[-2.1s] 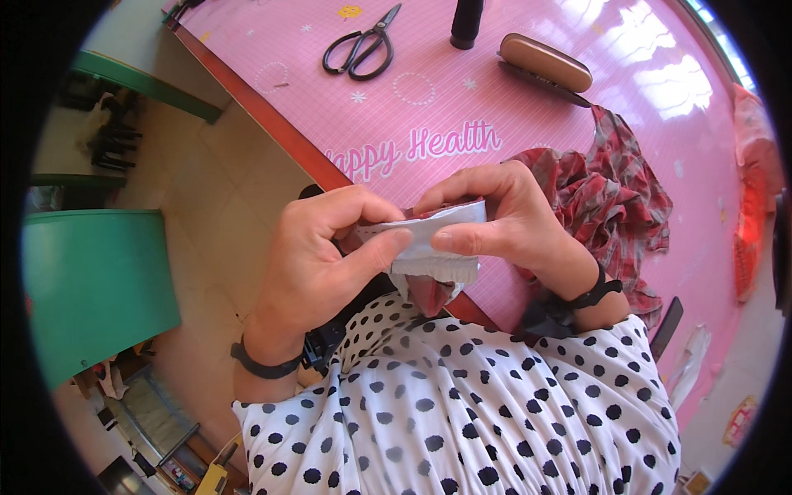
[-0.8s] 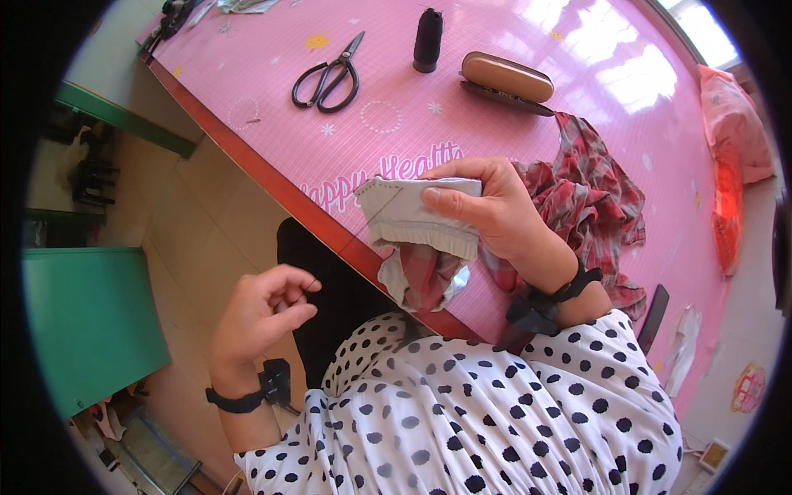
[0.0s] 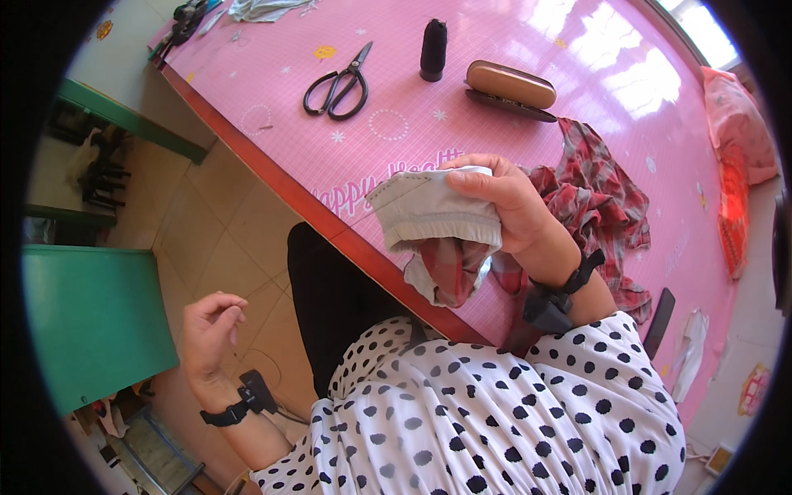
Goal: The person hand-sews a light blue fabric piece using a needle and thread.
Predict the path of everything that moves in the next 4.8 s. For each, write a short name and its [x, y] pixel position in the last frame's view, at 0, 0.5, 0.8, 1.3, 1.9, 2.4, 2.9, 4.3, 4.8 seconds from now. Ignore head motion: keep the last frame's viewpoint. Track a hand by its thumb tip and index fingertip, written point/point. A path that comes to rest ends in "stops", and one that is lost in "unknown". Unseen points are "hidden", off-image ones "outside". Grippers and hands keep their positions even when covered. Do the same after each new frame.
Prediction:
light blue fabric cuff with red plaid piece: [439, 223] [438, 227] [436, 236] [429, 254] [435, 255] [436, 255] [433, 269] [442, 259] [447, 257]
needle with black thread: [244, 304] [168, 286] [125, 299] [378, 251] [401, 229] [401, 229] [393, 259] [407, 247] [410, 247]
left hand: [236, 310]/[242, 305] [150, 306]/[155, 294] [119, 342]/[129, 334] [367, 256]/[365, 253] [375, 251]/[390, 229] [375, 251]/[393, 229] [377, 271]/[398, 222] [397, 257]/[415, 237] [395, 255]/[415, 235]
right hand: [455, 174]/[435, 175] [451, 181]/[435, 183] [439, 203]/[423, 201] [426, 235]/[416, 227] [429, 226]/[410, 217] [428, 227]/[409, 219] [426, 249]/[411, 241] [434, 229]/[432, 218] [434, 226]/[427, 217]

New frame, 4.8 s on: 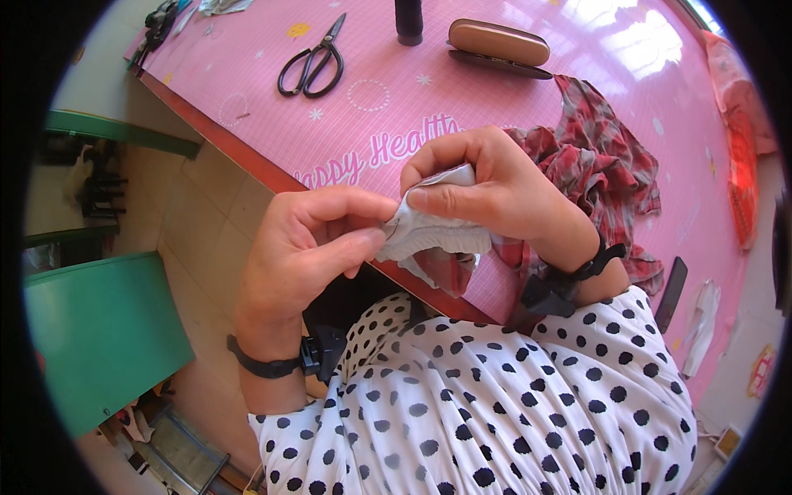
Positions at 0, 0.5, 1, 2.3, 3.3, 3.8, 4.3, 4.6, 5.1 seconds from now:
needle with black thread: [390, 228] [392, 225] [383, 206] [393, 216] [392, 218] [387, 206] [394, 187] [392, 193] [389, 210]
left hand: [374, 238]/[395, 214] [376, 236]/[393, 217] [375, 216]/[393, 198] [383, 224]/[402, 204] [385, 228]/[399, 213] [378, 214]/[394, 200] [387, 202]/[397, 184] [389, 203]/[398, 188] [382, 221]/[399, 195]
right hand: [414, 203]/[409, 192] [413, 209]/[405, 202] [416, 189]/[416, 177] [425, 193]/[416, 184] [419, 201]/[412, 195] [422, 187]/[419, 178] [420, 189]/[418, 176] [420, 197]/[412, 183] [428, 189]/[419, 180]

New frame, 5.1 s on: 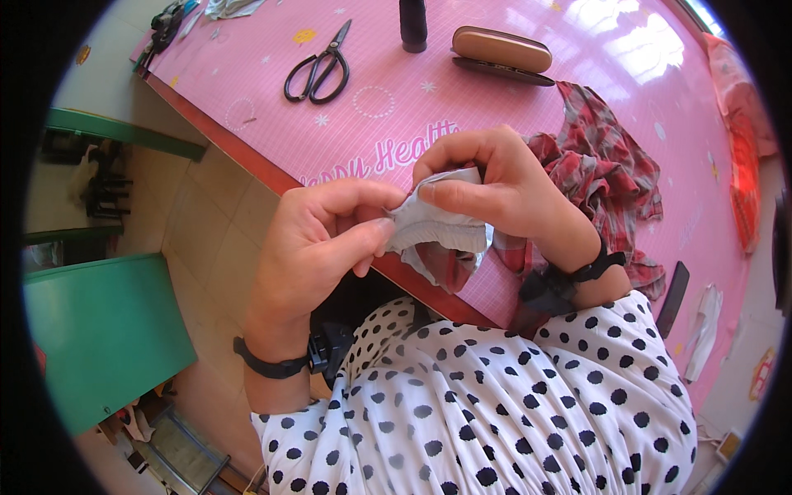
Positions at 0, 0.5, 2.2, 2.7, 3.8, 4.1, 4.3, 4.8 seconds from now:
light blue fabric cuff with red plaid piece: [436, 230] [439, 235] [439, 231] [440, 228] [424, 232] [420, 235] [420, 233] [413, 237]
needle with black thread: [392, 215] [398, 216] [396, 216] [396, 213] [362, 228] [353, 238] [355, 238] [346, 241]
left hand: [386, 226]/[403, 202] [389, 227]/[403, 207] [391, 226]/[410, 203] [390, 225]/[409, 201] [353, 235]/[369, 217] [343, 246]/[358, 225] [345, 248]/[360, 226] [337, 253]/[352, 232]
right hand: [430, 195]/[422, 186] [421, 205]/[412, 199] [435, 198]/[430, 193] [437, 198]/[424, 188] [435, 227]/[435, 206] [431, 226]/[434, 207] [432, 224]/[432, 209] [434, 236]/[425, 211]

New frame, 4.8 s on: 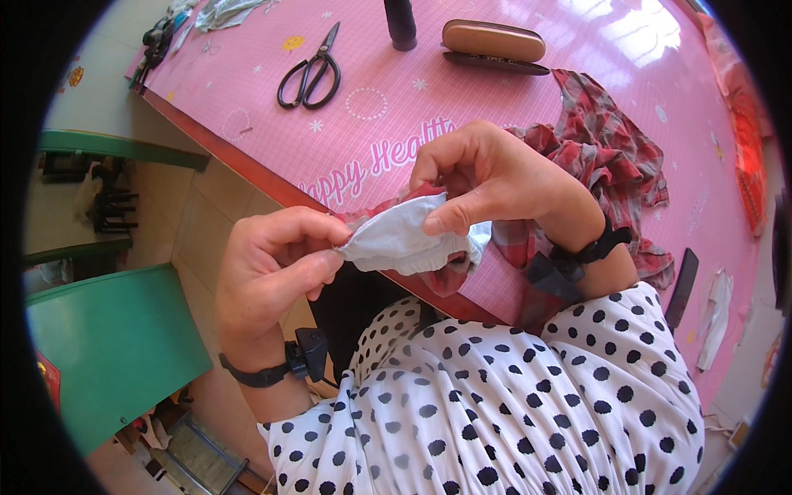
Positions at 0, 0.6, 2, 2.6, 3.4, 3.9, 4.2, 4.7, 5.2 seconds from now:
light blue fabric cuff with red plaid piece: [407, 240] [407, 245] [437, 251] [424, 224] [427, 247] [420, 226] [429, 219] stops
needle with black thread: [340, 247] [362, 249] [413, 217] [272, 491] [395, 271] [392, 242] [397, 217] [398, 233] [405, 236]
left hand: [332, 260]/[346, 238] [349, 262]/[364, 242] [400, 229]/[396, 221] outside [350, 237]/[367, 213] [353, 218]/[355, 218] [391, 234]/[376, 220] [399, 249]/[384, 241] [396, 244]/[388, 239]
right hand: [428, 238]/[419, 212] [409, 249]/[398, 218] [410, 222]/[397, 218] [416, 190]/[400, 187] [425, 223]/[407, 216] [418, 188]/[408, 189] [416, 179]/[408, 182] [419, 168]/[410, 178] [411, 175]/[403, 184]

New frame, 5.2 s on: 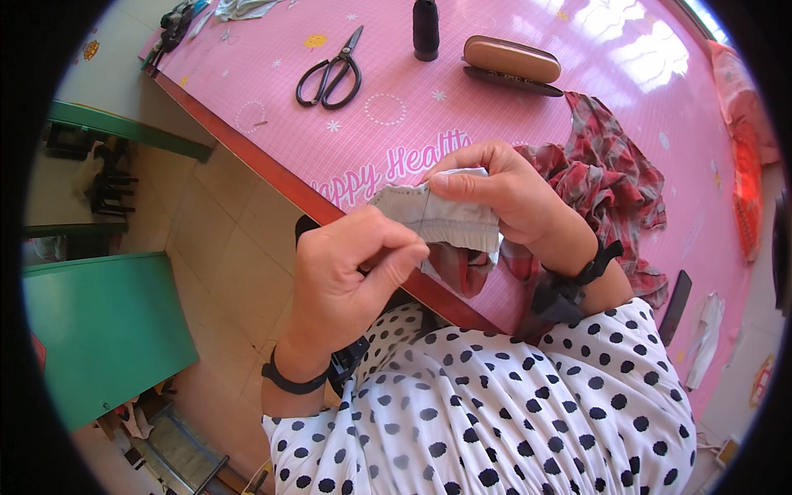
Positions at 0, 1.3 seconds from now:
light blue fabric cuff with red plaid piece: [445, 224] [409, 218]
left hand: [414, 248]/[406, 243] [341, 240]/[343, 232]
right hand: [433, 183]/[422, 190] [442, 165]/[428, 139]

